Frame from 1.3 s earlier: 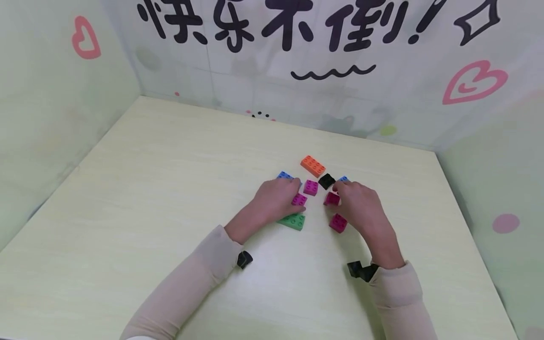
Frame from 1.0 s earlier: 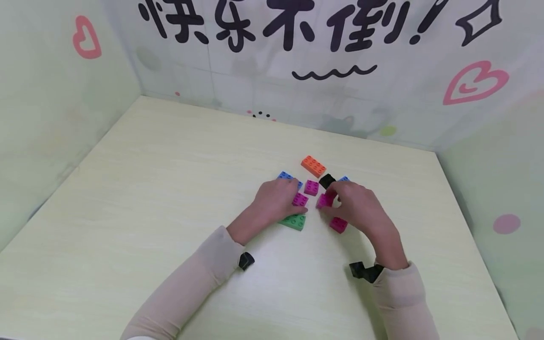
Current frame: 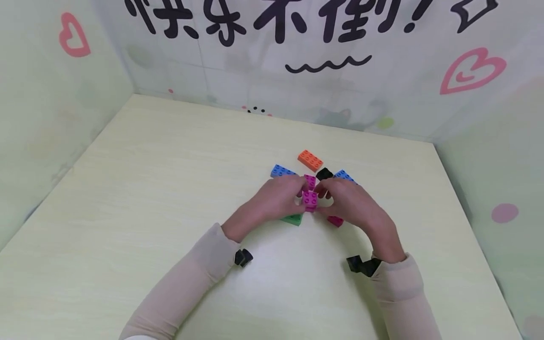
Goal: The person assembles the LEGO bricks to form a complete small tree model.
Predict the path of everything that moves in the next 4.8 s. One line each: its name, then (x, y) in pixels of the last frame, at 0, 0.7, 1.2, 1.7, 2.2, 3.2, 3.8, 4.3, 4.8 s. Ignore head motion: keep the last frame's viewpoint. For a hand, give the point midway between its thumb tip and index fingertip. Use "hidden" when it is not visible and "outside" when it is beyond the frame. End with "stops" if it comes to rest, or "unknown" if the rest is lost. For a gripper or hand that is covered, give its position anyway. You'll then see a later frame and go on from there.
magenta square brick: (336, 221) (336, 221) (336, 221) (336, 221) (336, 216) (318, 190) (314, 195) stops
right hand: (316, 205) (317, 208) (318, 207) (317, 206) (329, 215) (323, 195) (318, 200) stops

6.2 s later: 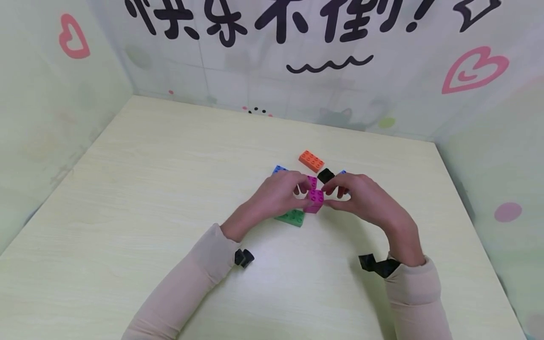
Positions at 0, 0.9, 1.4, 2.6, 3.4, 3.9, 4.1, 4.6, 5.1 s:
green long brick: (291, 217) (291, 217) (291, 217) (296, 216) (300, 195) (304, 194) stops
left hand: (314, 199) (312, 202) (303, 209) (304, 224) (310, 202) (316, 202) stops

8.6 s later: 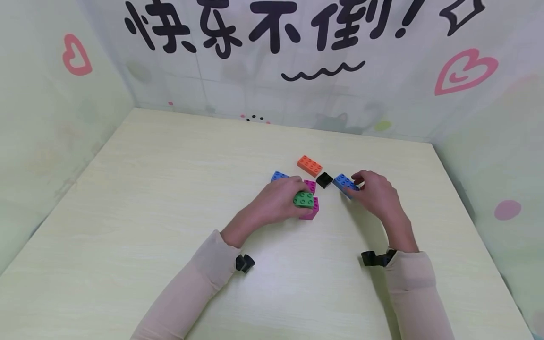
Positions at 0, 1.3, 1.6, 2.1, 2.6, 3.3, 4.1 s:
blue long brick: (346, 184) (341, 177) (334, 188) (333, 197) (330, 199) stops
right hand: (351, 185) (345, 181) (338, 191) (334, 201) (332, 204) stops

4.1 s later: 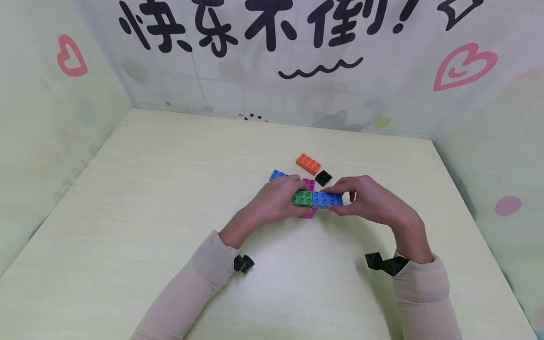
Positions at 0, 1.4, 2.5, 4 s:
blue long brick: (278, 175) (278, 175) (285, 179) (311, 188)
left hand: (313, 204) (317, 202) (288, 178) (313, 193)

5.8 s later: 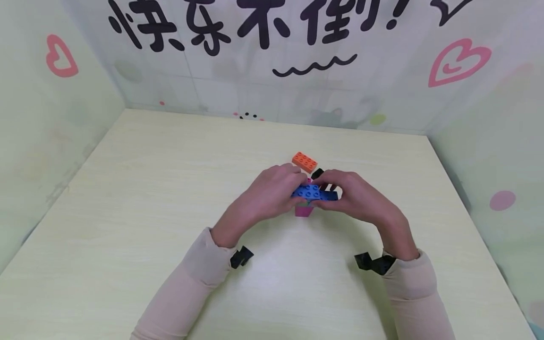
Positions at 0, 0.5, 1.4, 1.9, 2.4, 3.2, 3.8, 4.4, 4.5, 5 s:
small black brick: (317, 174) (317, 174) (317, 174) (317, 174) (317, 174) (317, 174) (317, 174) (317, 176) (318, 175) (331, 174)
right hand: (313, 200) (313, 199) (313, 197) (311, 200) (312, 198) (334, 174) (328, 180) (325, 182) (326, 181) (339, 181)

